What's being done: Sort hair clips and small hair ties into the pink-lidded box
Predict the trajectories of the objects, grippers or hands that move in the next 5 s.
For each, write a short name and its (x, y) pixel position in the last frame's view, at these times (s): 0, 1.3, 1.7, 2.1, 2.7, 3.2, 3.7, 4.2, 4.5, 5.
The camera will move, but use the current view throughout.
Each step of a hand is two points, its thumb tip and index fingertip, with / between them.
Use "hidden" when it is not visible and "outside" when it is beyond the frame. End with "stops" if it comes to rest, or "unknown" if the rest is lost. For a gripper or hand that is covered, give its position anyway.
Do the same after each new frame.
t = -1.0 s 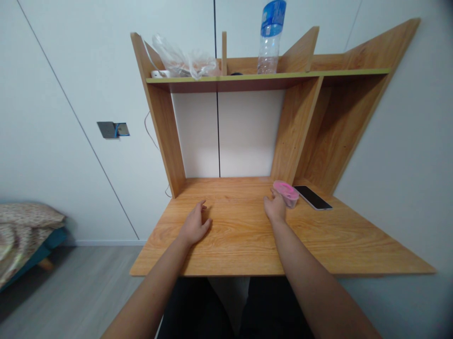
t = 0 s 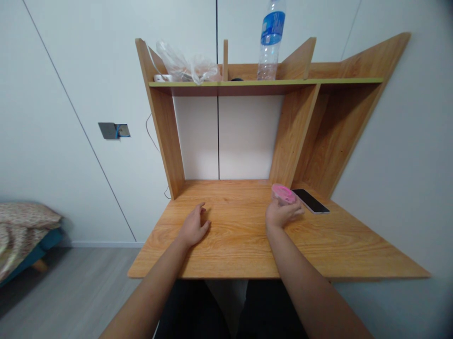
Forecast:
clear plastic hinged box: (284, 197) (278, 192) stops
pink oval lid insert: (284, 193) (279, 187) stops
right hand: (275, 201)/(298, 194) (267, 195)/(273, 192) (249, 200)/(253, 194) (237, 213)/(241, 198) unknown

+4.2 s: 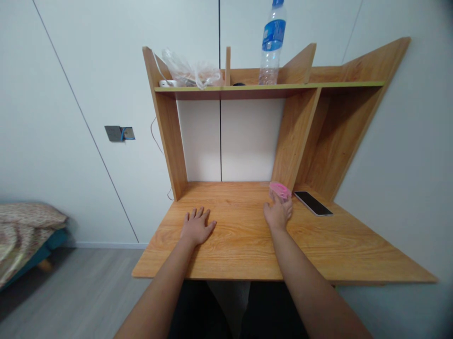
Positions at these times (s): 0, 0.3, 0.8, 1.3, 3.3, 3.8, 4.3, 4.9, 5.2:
clear plastic hinged box: (280, 194) (280, 193) (279, 193) (278, 193) (223, 213) (218, 216) stops
pink oval lid insert: (280, 190) (280, 189) (279, 189) (278, 189) (223, 209) (217, 211) stops
right hand: (269, 203)/(276, 192) (272, 202)/(277, 194) (271, 203)/(275, 196) (269, 204)/(273, 196) (233, 214)/(230, 202) (221, 226)/(219, 210) (225, 222)/(218, 210) (226, 223)/(213, 209) (229, 225)/(214, 210)

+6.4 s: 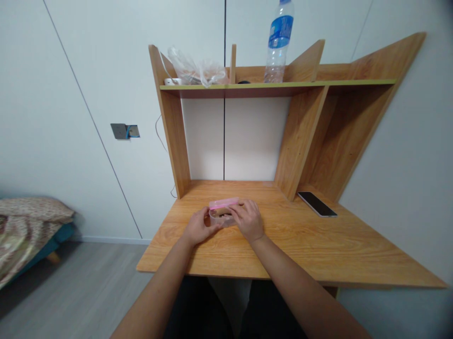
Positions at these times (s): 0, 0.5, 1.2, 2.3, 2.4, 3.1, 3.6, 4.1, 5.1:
left hand: (222, 226)/(218, 211) (222, 225)/(218, 210) (216, 214)/(216, 208) (218, 217)/(217, 210) (218, 217)/(216, 209) (218, 218)/(216, 209) (219, 220)/(215, 207) (219, 221)/(215, 206) unknown
right hand: (232, 210)/(229, 207) (231, 210)/(228, 202) (230, 215)/(229, 203) (237, 205)/(239, 200) (237, 205)/(239, 199) (228, 215)/(230, 200) (228, 216)/(229, 202) (230, 215)/(227, 208) (229, 214)/(227, 213)

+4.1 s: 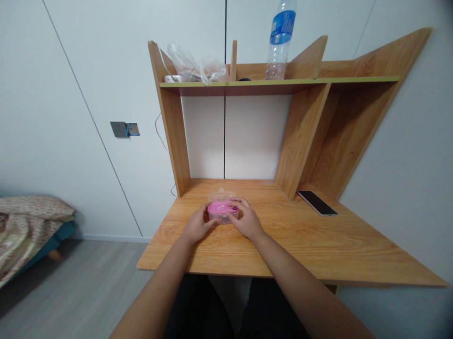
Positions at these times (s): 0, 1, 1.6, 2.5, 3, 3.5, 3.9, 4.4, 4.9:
clear plastic hinged box: (223, 209) (220, 207) (221, 206) (234, 202) stops
pink oval lid insert: (222, 207) (220, 204) (211, 204) (195, 207) (196, 206) (206, 205) (206, 204) (194, 204) (191, 204)
small black hair tie: (234, 208) hidden (222, 205) (199, 215) hidden hidden hidden (201, 220) (201, 220)
right hand: (230, 214)/(227, 206) (229, 213)/(227, 212) (226, 214)/(229, 199) (236, 208)/(237, 206) stops

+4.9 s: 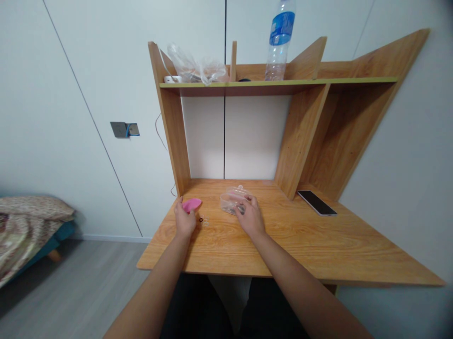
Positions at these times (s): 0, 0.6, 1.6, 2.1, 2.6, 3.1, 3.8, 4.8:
clear plastic hinged box: (234, 201) (233, 200) (223, 206) (223, 206) (220, 205) (221, 202) (225, 197) (230, 200)
bunch of gold and black hair clips: (234, 207) (232, 206) (222, 211) (223, 221) (222, 225) stops
left hand: (193, 207)/(184, 195) (197, 211)/(199, 199) (211, 214)/(211, 211) (209, 213)/(207, 212) (205, 212)/(204, 212) (207, 211)/(204, 197) (210, 211)/(207, 198) (204, 216)/(208, 210)
right hand: (236, 207)/(237, 205) (237, 206)/(243, 193) (233, 209)/(226, 205) (231, 212)/(223, 208) (230, 215)/(221, 211) (232, 212)/(222, 207) (229, 211)/(232, 193) (239, 209)/(239, 193)

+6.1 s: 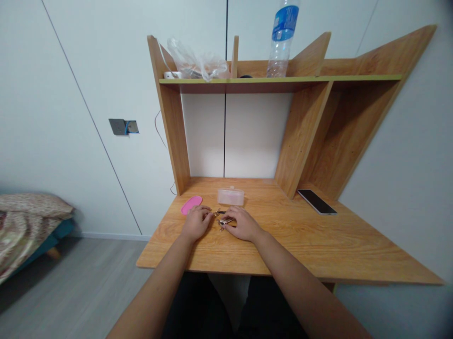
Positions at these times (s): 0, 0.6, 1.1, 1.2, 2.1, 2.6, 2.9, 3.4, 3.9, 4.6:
left hand: (212, 213)/(214, 217) (219, 220)/(219, 214) (216, 219)/(219, 216) (215, 218)/(218, 215) (216, 220)/(219, 218) (216, 220)/(221, 217) (217, 221)/(220, 217) (218, 221)/(219, 219) (212, 211)/(214, 210) (202, 203)/(204, 199)
right hand: (223, 226)/(222, 221) (228, 216)/(223, 213) (229, 216)/(225, 216) (228, 216)/(226, 216) (224, 222)/(222, 218) (223, 224)/(222, 221) (223, 223)/(220, 216) (225, 221)/(217, 213) (224, 221)/(221, 209) (232, 209)/(223, 201)

